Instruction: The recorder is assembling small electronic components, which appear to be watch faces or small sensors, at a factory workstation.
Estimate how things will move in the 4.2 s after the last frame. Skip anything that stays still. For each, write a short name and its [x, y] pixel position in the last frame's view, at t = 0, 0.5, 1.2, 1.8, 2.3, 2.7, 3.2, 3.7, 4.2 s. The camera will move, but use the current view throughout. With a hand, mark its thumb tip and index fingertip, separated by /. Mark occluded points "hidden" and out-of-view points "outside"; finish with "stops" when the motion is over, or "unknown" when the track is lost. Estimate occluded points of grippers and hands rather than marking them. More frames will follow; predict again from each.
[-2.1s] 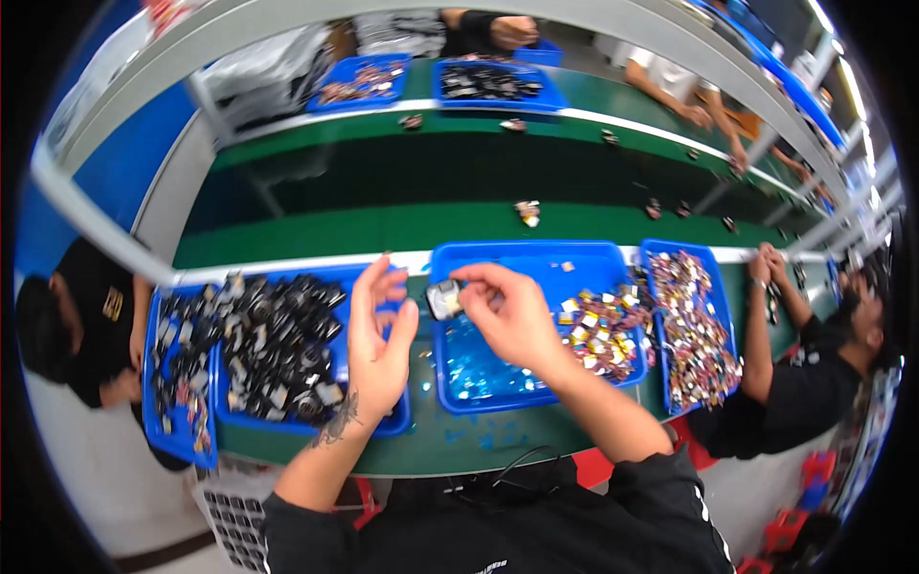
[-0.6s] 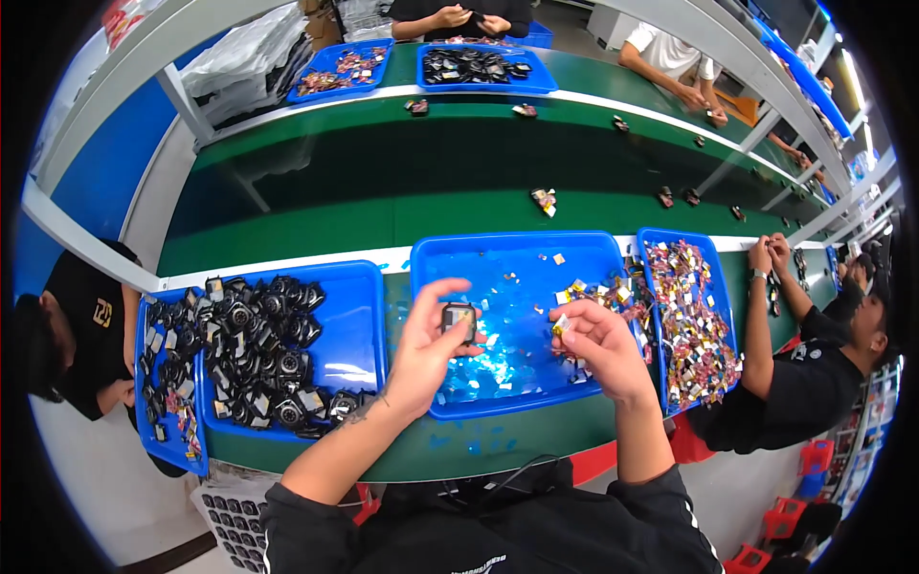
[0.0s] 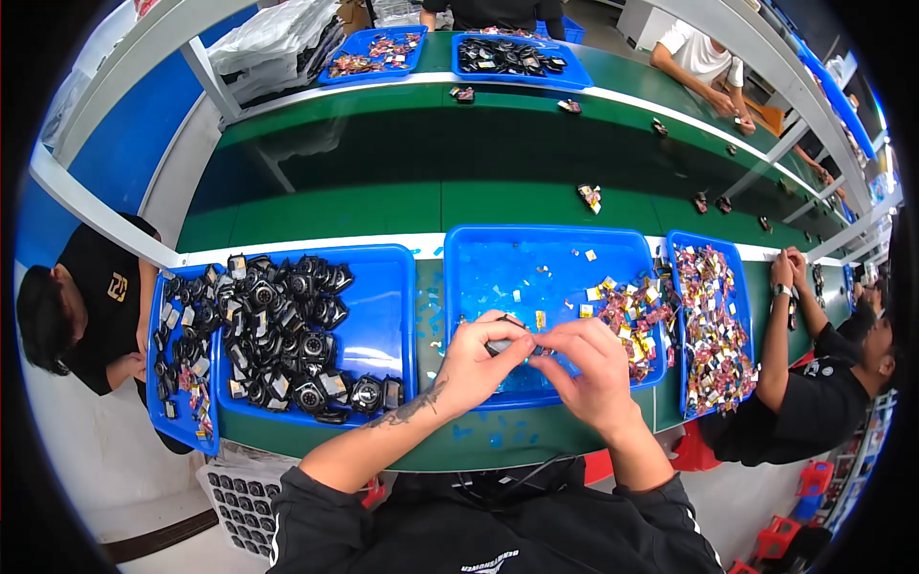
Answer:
black watch case: [503, 334] [473, 320] [483, 326] [461, 298] [488, 314] [496, 313] [510, 329] [495, 318] [489, 339]
small red circuit board with battery: [543, 349] [535, 368] [523, 349] [502, 356] hidden hidden hidden [512, 350] [487, 363]
left hand: [534, 344]/[534, 348] [526, 360]/[515, 324] [522, 362]/[518, 350] [472, 301]/[486, 276] [504, 333]/[514, 297] [507, 340]/[517, 301] [502, 350]/[518, 310] [499, 351]/[525, 333] [497, 369]/[503, 356]
right hand: [542, 358]/[546, 339] [554, 347]/[555, 336] [528, 320]/[526, 310] [519, 334]/[511, 319] [518, 329]/[522, 323] [517, 333]/[520, 328] [522, 337]/[549, 337] [528, 353]/[536, 340] [522, 363]/[529, 355]

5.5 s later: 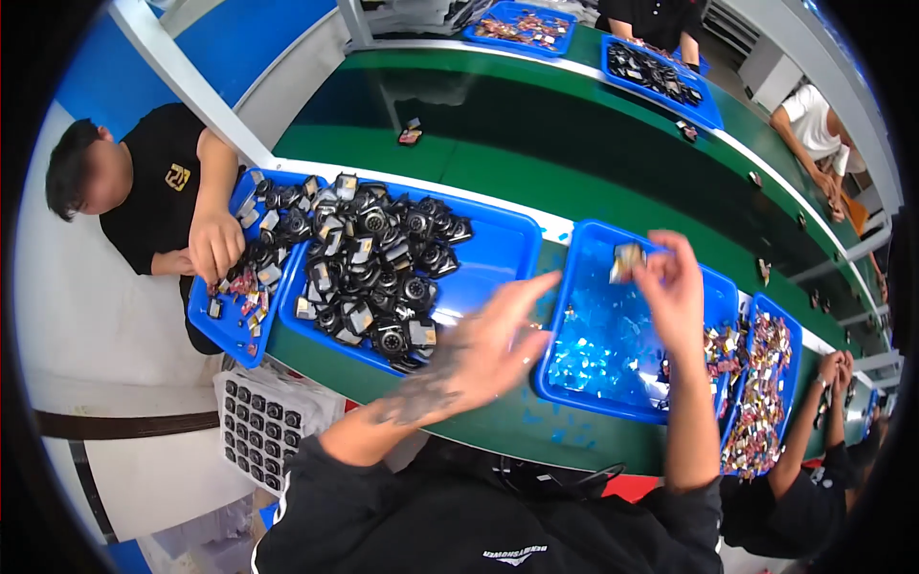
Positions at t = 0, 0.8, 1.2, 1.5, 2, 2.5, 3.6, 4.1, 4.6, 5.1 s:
black watch case: [627, 263] [732, 236] stops
small red circuit board with battery: [623, 267] [733, 233] stops
black watch case: hidden [539, 301] [581, 307] [594, 311] [598, 328] [589, 312] [583, 321] [580, 320] stops
small red circuit board with battery: hidden hidden [702, 326] [672, 347] [617, 363] [609, 350] [612, 355] [612, 356] [607, 352] [599, 354]
left hand: [538, 339]/[547, 280] [542, 296]/[546, 278] [585, 327]/[603, 312] [601, 362]/[615, 336] [608, 357]/[613, 351] [600, 373]/[619, 335] [602, 367]/[604, 354] [599, 362]/[601, 353] [598, 360]/[601, 348] [594, 344]/[603, 328]
right hand: [636, 270]/[647, 240] [694, 251]/[696, 250] [706, 334]/[711, 331] [677, 351]/[683, 336] [623, 378]/[634, 361] [621, 375]/[626, 359] [621, 331]/[624, 324] [623, 347]/[619, 343] [615, 331]/[610, 342] [615, 334]/[613, 325]

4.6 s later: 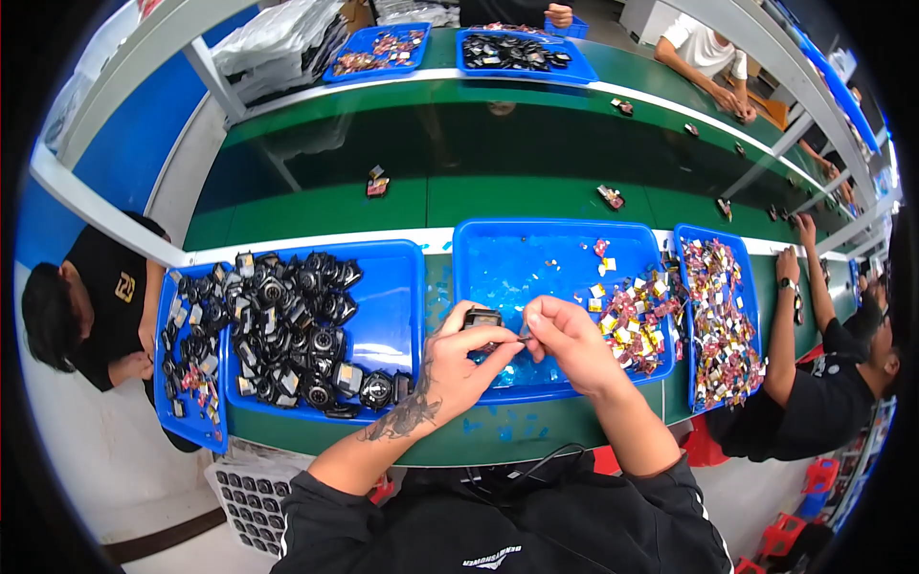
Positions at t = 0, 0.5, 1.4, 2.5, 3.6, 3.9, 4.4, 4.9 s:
black watch case: [482, 321] [484, 316] [501, 317] [512, 324] [488, 323] [488, 332] [498, 345] [509, 339]
small red circuit board with battery: [523, 340] [519, 345] [503, 355] [514, 359] [509, 353] [512, 356] [510, 374] [510, 334]
left hand: [516, 351]/[514, 338] [507, 337]/[512, 319] [505, 343]/[510, 301] [505, 347]/[516, 307] [494, 349]/[510, 324] [498, 357]/[504, 340] [492, 359]/[503, 346] [510, 361]/[513, 348]
right hand: [525, 318]/[524, 329] [523, 321]/[519, 313] [520, 334]/[520, 326] [517, 334]/[542, 337] [544, 347]/[534, 337] [521, 358]/[519, 334] [513, 358]/[515, 352] [526, 358]/[532, 342]

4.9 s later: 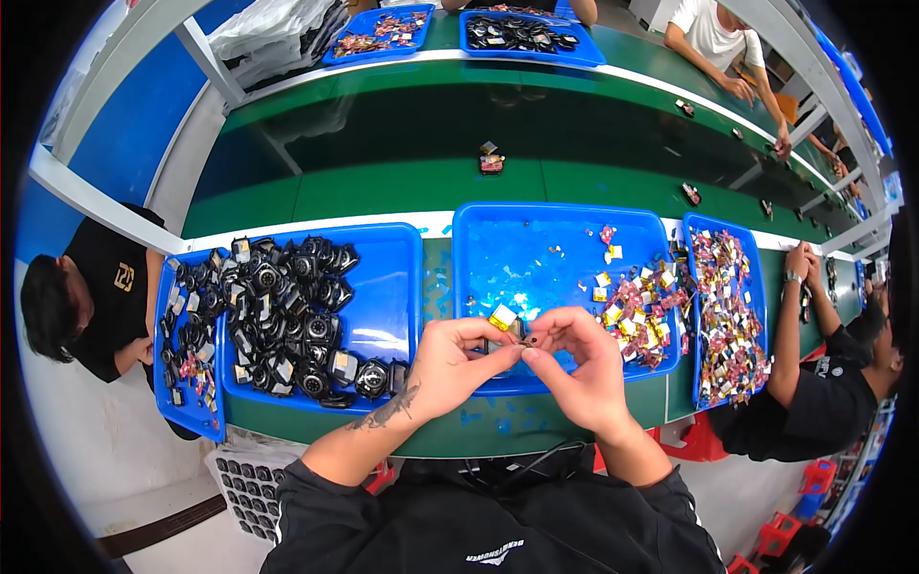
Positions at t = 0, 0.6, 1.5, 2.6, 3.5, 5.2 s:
black watch case: [510, 333] [514, 326] [610, 170] [653, 175] stops
small red circuit board with battery: [511, 327] [512, 319] [608, 168] [651, 171] stops
black watch case: hidden hidden hidden [497, 277] [497, 330] [505, 310]
small red circuit board with battery: hidden hidden hidden [557, 320] [537, 359] hidden
left hand: [511, 352]/[515, 338] [515, 344]/[516, 291] [342, 372]/[341, 357] [527, 325]/[536, 310] [530, 369]/[528, 353] [498, 340]/[505, 288]
right hand: [528, 349]/[535, 333] [530, 341]/[551, 312] [612, 176]/[624, 162] [587, 315]/[589, 295] [549, 350]/[549, 355] [509, 325]/[511, 317]

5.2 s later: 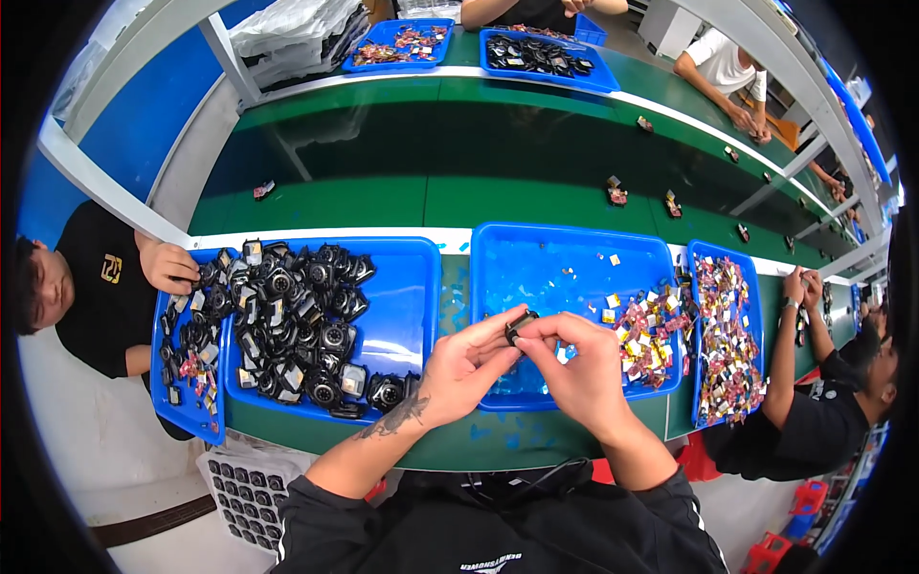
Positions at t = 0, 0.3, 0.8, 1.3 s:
small red circuit board with battery: hidden [509, 370] [523, 350] [532, 358]
left hand: [513, 356]/[522, 307] [510, 356]/[520, 307] [508, 340]/[506, 293] [509, 355]/[529, 341]
right hand: [525, 342]/[528, 334] [522, 343]/[529, 340] [511, 373]/[535, 347] [547, 353]/[545, 343]

